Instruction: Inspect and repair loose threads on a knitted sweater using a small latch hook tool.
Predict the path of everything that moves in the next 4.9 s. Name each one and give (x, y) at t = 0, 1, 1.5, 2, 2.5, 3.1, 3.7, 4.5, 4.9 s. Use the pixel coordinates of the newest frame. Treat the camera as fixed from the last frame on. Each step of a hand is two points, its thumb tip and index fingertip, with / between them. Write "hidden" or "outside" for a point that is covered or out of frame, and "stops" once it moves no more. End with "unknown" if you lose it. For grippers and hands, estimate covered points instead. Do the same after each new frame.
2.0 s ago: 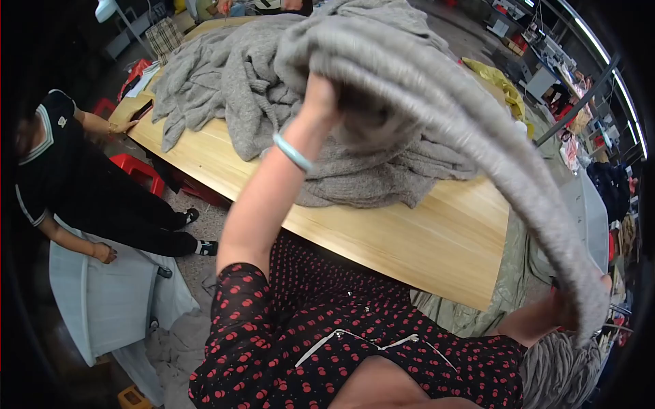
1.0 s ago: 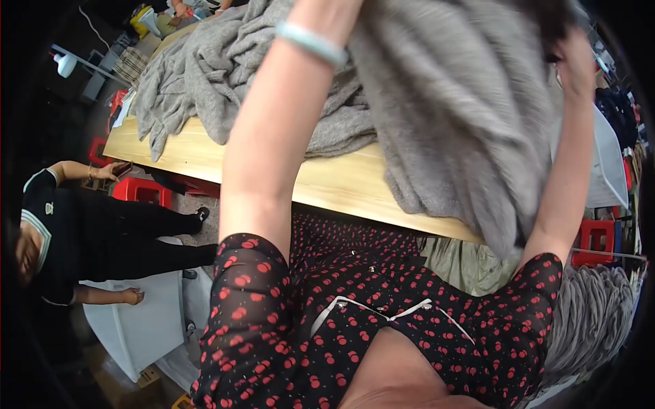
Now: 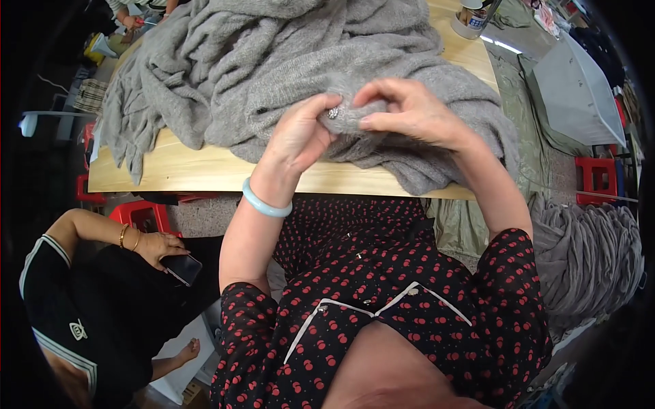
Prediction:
grey knitted cardigan with sparkly buttons: (394, 97) (337, 90) (336, 102) (333, 110) (334, 116) (330, 110) (346, 106) stops
metal wire loop hook tool: (384, 62) (357, 83) hidden hidden hidden hidden hidden (366, 74) (370, 74)
left hand: (332, 94)/(345, 92) (260, 61)/(269, 59) (303, 107)/(300, 101) (235, 139)/(226, 139) (264, 146)/(278, 144) (251, 124)/(273, 111) (278, 138)/(260, 133) (285, 108)/(279, 109) (318, 129)/(309, 120)
right hand: (366, 126)/(360, 111) (371, 87)/(371, 78) (397, 135)/(383, 126) (392, 125)/(390, 113) (369, 88)/(374, 82) (342, 161)/(335, 135) (370, 123)/(372, 120) (360, 91)/(367, 98) (364, 100)/(369, 98)

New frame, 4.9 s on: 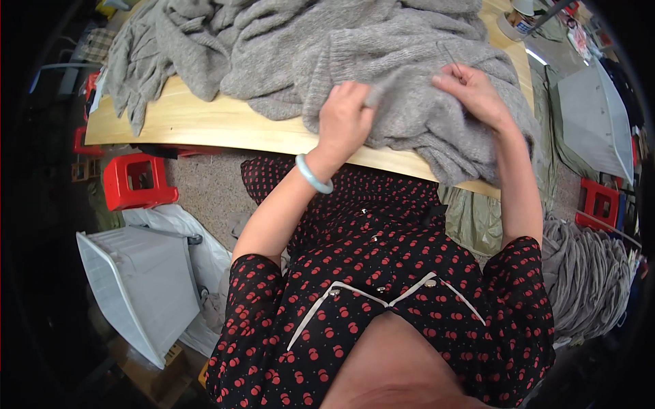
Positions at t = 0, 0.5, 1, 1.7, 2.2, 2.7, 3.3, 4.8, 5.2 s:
grey knitted cardigan with sparkly buttons: (414, 87) (417, 102) (414, 81) (420, 94) (423, 94) (421, 92) (423, 90) (424, 84) (422, 80)
metal wire loop hook tool: (448, 58) hidden hidden hidden (385, 130) (384, 128) (371, 116) (404, 120) (395, 122)
left hand: (377, 103)/(368, 91) (330, 78)/(336, 75) (372, 114)/(370, 119) (362, 109)/(357, 111) (370, 120)/(366, 115) (369, 126)/(371, 119) (373, 134)/(379, 120) (371, 96)/(376, 107) (361, 97)/(366, 84)
right hand: (437, 85)/(438, 83) (507, 143)/(504, 127) (415, 102)/(409, 77) (406, 134)/(395, 137) (392, 138)/(381, 152) (389, 135)/(382, 150) (386, 136)/(377, 148) (408, 126)/(409, 135) (397, 128)/(386, 132)

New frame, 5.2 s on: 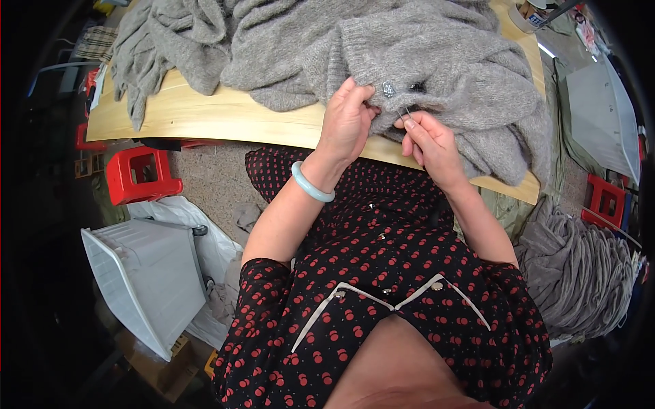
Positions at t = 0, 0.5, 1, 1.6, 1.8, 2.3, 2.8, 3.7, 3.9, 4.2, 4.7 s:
metal wire loop hook tool: (405, 115) (398, 119) (395, 118) (392, 110) (391, 109) (397, 111) (409, 115) (406, 111) (403, 108) (402, 105) (405, 110)
left hand: (370, 88)/(376, 74) (381, 97)/(376, 71) (381, 105)/(371, 75) (378, 113)/(356, 89) (388, 110)/(373, 95) (372, 87)/(370, 84) (381, 94)/(378, 94) (396, 91)/(388, 91) (391, 83)/(384, 95) stops
right hand: (408, 122)/(396, 126) (402, 125)/(395, 127) (397, 122)/(390, 124) (402, 122)/(391, 127) (398, 118)/(387, 122) (407, 125)/(395, 129) (428, 127)/(422, 125) (423, 123)/(417, 131) (421, 124)/(418, 121) (422, 123)/(422, 118) (420, 124)/(416, 122)

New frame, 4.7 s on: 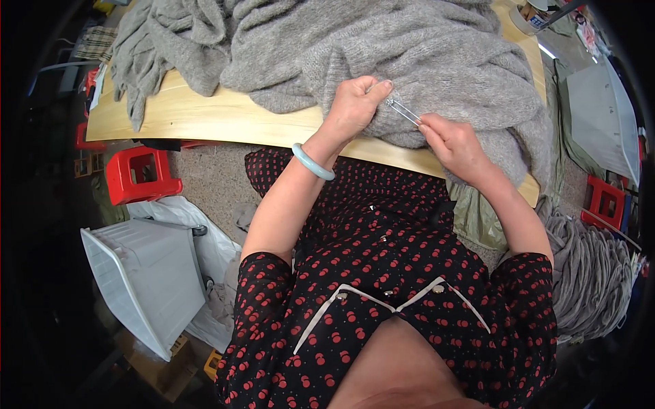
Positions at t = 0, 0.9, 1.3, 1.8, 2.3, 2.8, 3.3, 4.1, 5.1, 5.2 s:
grey knitted cardigan with sparkly buttons: (430, 78) (431, 79) (430, 77) (429, 77) (429, 76) (421, 85) (437, 99) (421, 73) (412, 78) (413, 80)
metal wire loop hook tool: (405, 112) (409, 112) (405, 108) (400, 106) (391, 109) (444, 79) (486, 58) hidden hidden (490, 39)
left hand: (389, 84)/(383, 101) (381, 92)/(377, 96) (380, 91)/(374, 98) (380, 93)/(373, 98) (379, 94)/(373, 98) (350, 102)/(343, 99) (355, 132)/(361, 114) (284, 72)/(302, 57) (300, 81)/(319, 65) (294, 92)/(312, 76)
right hand: (421, 127)/(417, 124) (430, 123)/(421, 136) (420, 123)/(415, 121) (412, 120)/(411, 115) (402, 121)/(403, 115) (455, 94)/(457, 73) (485, 79)/(487, 71) outside (526, 68)/(509, 46) (485, 62)/(470, 43)

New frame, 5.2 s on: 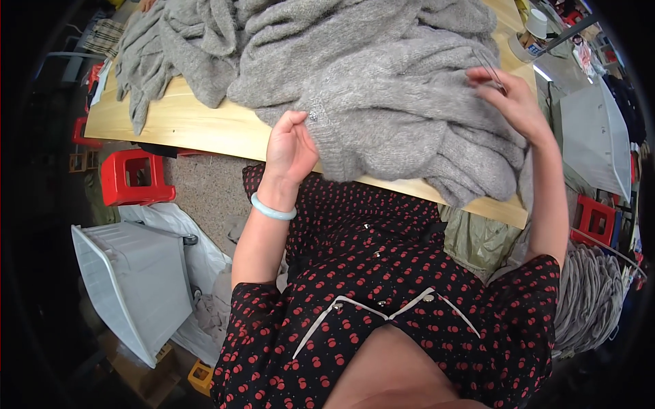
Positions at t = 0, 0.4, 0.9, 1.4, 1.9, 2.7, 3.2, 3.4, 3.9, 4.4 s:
metal wire loop hook tool: (489, 70) (462, 46) (423, 20) (394, 80) (393, 108) (373, 109) (378, 121) (378, 122) (379, 125) (375, 111)
left hand: (301, 112)/(319, 97) (297, 117)/(314, 100) (324, 114)/(331, 104) (316, 119)/(315, 109) (355, 103)/(351, 88) (355, 94)/(354, 95) (362, 113)/(363, 108) (362, 119)/(362, 114) (363, 112)/(365, 105) (354, 100)/(350, 90)
right hand: (482, 91)/(470, 73) (431, 67)/(423, 52) (418, 43)/(422, 37) (397, 94)/(399, 84) (406, 128)/(399, 127) (386, 126)/(384, 127) (382, 127)/(376, 131) (382, 128)/(376, 130) (382, 133)/(377, 132) (388, 133)/(384, 133)

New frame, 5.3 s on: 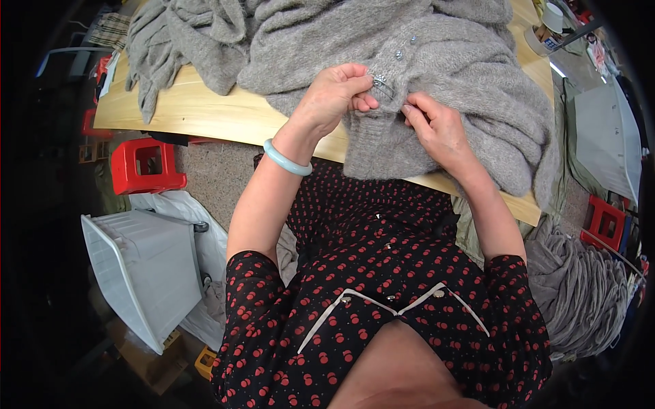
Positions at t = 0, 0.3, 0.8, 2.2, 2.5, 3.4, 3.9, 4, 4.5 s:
metal wire loop hook tool: (391, 90) (390, 90) (391, 89) (391, 98) (390, 99) (395, 90) (403, 103) stops
left hand: (371, 76)/(374, 78) (371, 82)/(374, 79) (380, 85)/(380, 80) (362, 73)/(367, 76) (365, 75)/(369, 79) (389, 100)/(383, 95) (379, 90)/(373, 90) (378, 91)/(370, 91) (384, 94)/(379, 88)
right hand: (407, 109)/(407, 108) (407, 106)/(408, 103) (402, 106)/(401, 107) (397, 101)/(394, 105) (394, 100)/(391, 105) (406, 107)/(404, 107) (411, 118)/(408, 116) (411, 118)/(408, 117) (407, 111)/(399, 109)

